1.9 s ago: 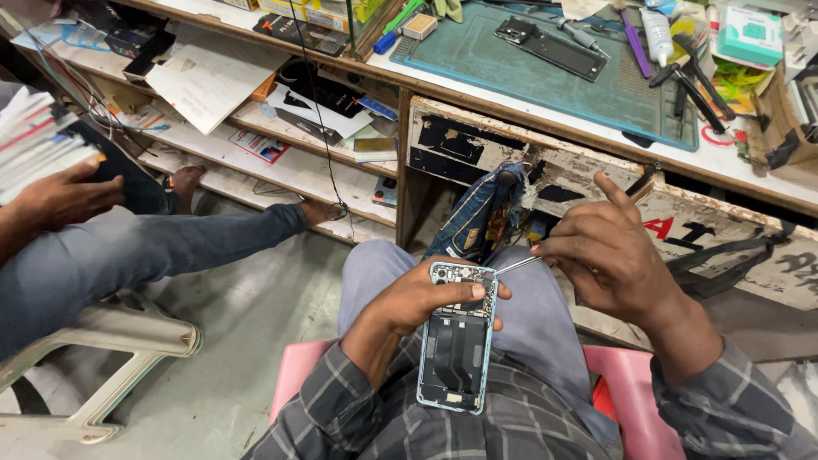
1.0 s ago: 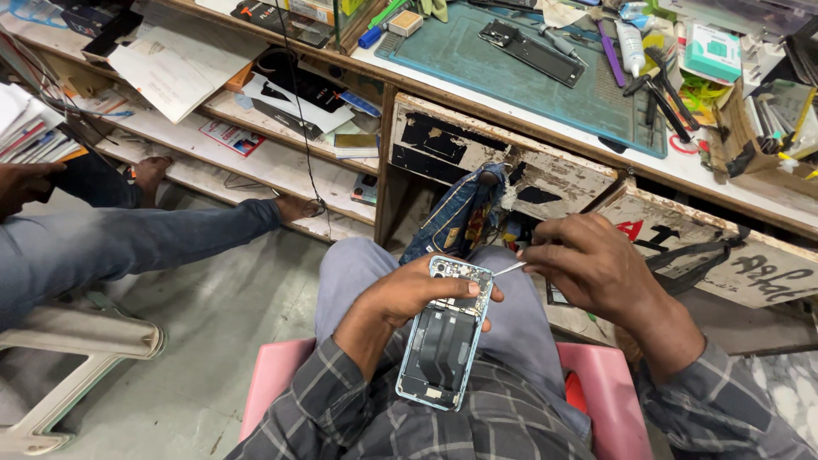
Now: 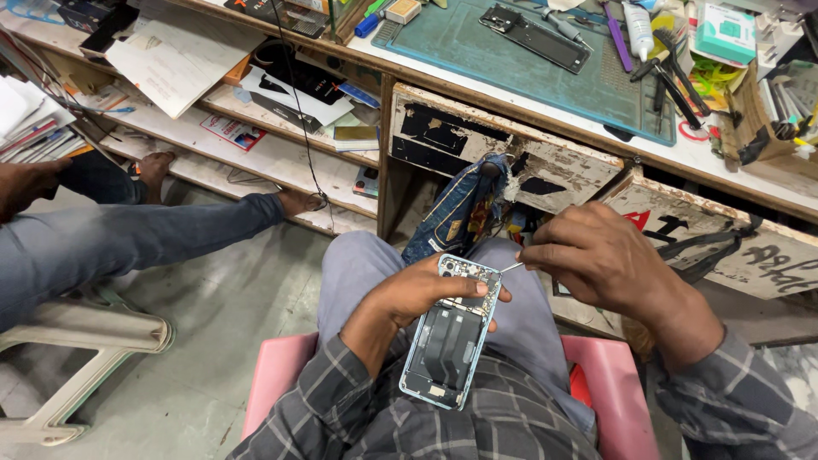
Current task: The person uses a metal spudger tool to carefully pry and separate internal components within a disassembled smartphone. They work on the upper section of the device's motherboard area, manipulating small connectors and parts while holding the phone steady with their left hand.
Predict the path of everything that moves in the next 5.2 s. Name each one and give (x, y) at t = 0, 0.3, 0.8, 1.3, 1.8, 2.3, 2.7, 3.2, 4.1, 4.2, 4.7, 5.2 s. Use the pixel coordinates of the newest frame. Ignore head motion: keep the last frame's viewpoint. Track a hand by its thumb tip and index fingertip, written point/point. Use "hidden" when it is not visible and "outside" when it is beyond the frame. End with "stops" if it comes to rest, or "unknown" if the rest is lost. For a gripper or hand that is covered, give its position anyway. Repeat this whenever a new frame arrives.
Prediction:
opened light-blue smartphone: (450, 332) (455, 331) (464, 330) stops
metal tweezers (pry tool): (516, 264) (521, 265) (542, 266) (532, 271) (532, 270) (533, 273) (539, 266) (541, 264) (542, 261) (541, 261) (523, 269) (546, 247)
right hand: (539, 272)/(524, 256) (551, 272)/(528, 256) (552, 275)/(535, 254) (546, 273)/(530, 255) (552, 278)/(541, 263) (546, 278)/(530, 251) (553, 279)/(534, 260) (552, 280)/(532, 255) (539, 281)/(526, 255) (542, 281)/(523, 256) (540, 272)/(529, 262) (557, 243)/(552, 233)

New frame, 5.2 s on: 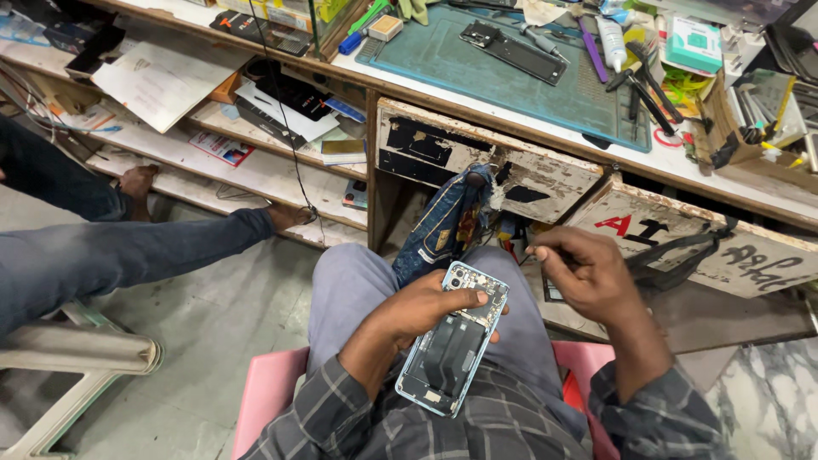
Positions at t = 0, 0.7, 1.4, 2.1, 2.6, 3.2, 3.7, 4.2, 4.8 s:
metal tweezers (pry tool): (529, 257) hidden hidden (595, 298) (587, 304) (583, 297) (579, 307) (575, 307) (571, 307)
left hand: (484, 297)/(500, 303) (484, 297)/(499, 300) (479, 291)/(493, 289) (481, 288)/(499, 290) (479, 287)/(499, 272) (478, 289)/(500, 274) (479, 289)/(499, 275) (480, 296)/(501, 282) (483, 298)/(503, 287)
right hand: (540, 252)/(535, 243) (530, 256)/(526, 255) (529, 273)/(540, 283) (597, 279)/(575, 227) (547, 283)/(524, 263) (540, 288)/(533, 268) (529, 291)/(526, 275) (523, 295)/(521, 278) (518, 300)/(518, 283)

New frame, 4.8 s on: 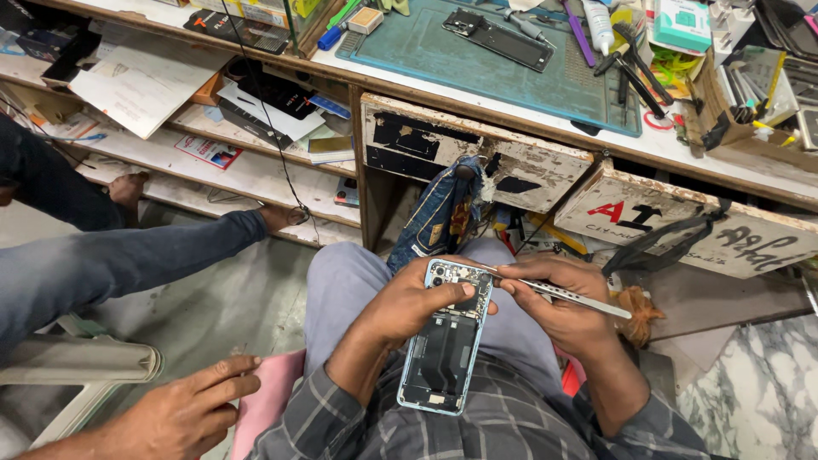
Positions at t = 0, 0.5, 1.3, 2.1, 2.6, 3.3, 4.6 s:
metal tweezers (pry tool): (560, 293) (565, 293) (561, 296) (564, 292) (564, 292) (560, 296) (571, 275)
right hand: (506, 289)/(505, 271) (515, 282)/(512, 269) (506, 286)/(506, 274) (508, 284)/(512, 270) (506, 282)/(509, 271) (503, 284)/(506, 271) (525, 277)/(521, 263)

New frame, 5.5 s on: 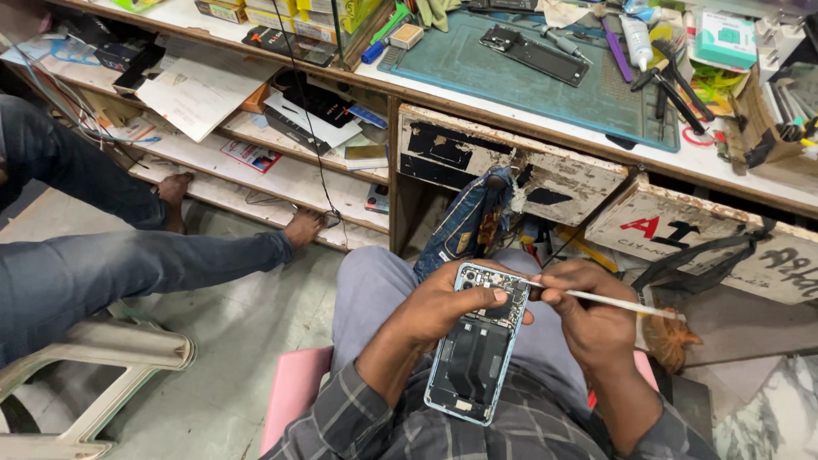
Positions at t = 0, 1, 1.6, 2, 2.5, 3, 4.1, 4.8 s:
opened light-blue smartphone: (477, 344) (480, 344) (481, 339) (485, 340) (468, 322) (456, 332) (462, 332) (497, 334)
metal tweezers (pry tool): (605, 300) (595, 326) (560, 315) (616, 309) (606, 297) (653, 271) (694, 272) (645, 305)
left hand: (501, 298)/(525, 286) (514, 299)/(528, 293) (512, 297)/(522, 283) (512, 293)/(531, 279) (486, 271)/(506, 250) (469, 278)/(494, 255) (478, 283)/(506, 257) (513, 282)/(532, 261)
right hand: (547, 294)/(546, 282) (532, 291)/(535, 275) (531, 280)/(543, 272) (574, 268)/(567, 273) (571, 278)/(566, 227) (596, 234)/(591, 215) (737, 240)/(632, 237) (598, 287)/(584, 271)

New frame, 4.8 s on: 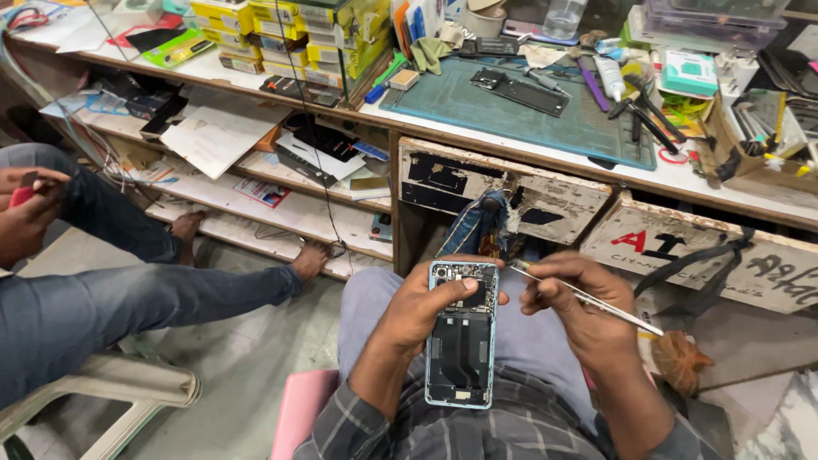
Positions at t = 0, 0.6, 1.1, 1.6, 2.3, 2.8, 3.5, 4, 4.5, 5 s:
opened light-blue smartphone: (461, 333) (487, 337) (481, 334) (478, 338) (474, 340) (473, 339) (471, 337) (470, 333) (484, 341) (483, 342)
metal tweezers (pry tool): (588, 298) (556, 314) (554, 308) (551, 306) (549, 305) (551, 300) (572, 293) (562, 288) (544, 287) (550, 294)
left hand: (472, 284)/(491, 266) (507, 299)/(510, 281) (503, 303)/(508, 281) (502, 299)/(505, 284) (497, 298)/(501, 283) (495, 297)/(500, 285) (488, 292)/(508, 276) (479, 283)/(497, 256) (508, 303)/(515, 283) (509, 305)/(508, 303)
right hand: (546, 284)/(535, 272) (516, 289)/(515, 268) (516, 290)/(518, 275) (517, 283)/(511, 271) (514, 281)/(509, 271) (511, 280)/(506, 272) (532, 273)/(528, 262) (528, 276)/(527, 235) (501, 283)/(502, 250) (514, 276)/(502, 267)

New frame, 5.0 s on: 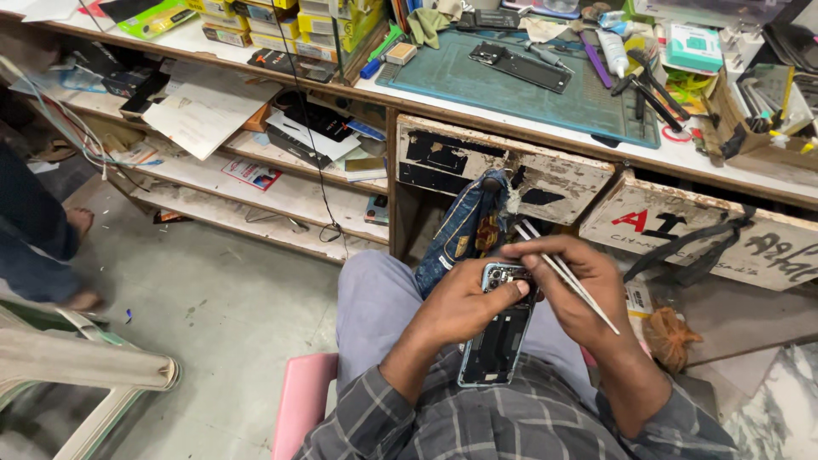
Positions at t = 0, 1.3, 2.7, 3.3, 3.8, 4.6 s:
metal tweezers (pry tool): (569, 277) (608, 310) (604, 313) (610, 312) (605, 315) (604, 324)
left hand: (525, 289)/(522, 286) (489, 261)/(519, 246) (503, 272)/(527, 265) (504, 274)/(529, 266) (504, 277)/(529, 272) (513, 278)/(534, 267)
right hand: (531, 258)/(519, 249) (561, 288)/(557, 267) (551, 286)/(555, 273) (553, 287)/(557, 278) (547, 290)/(555, 283) (555, 290)/(564, 278)

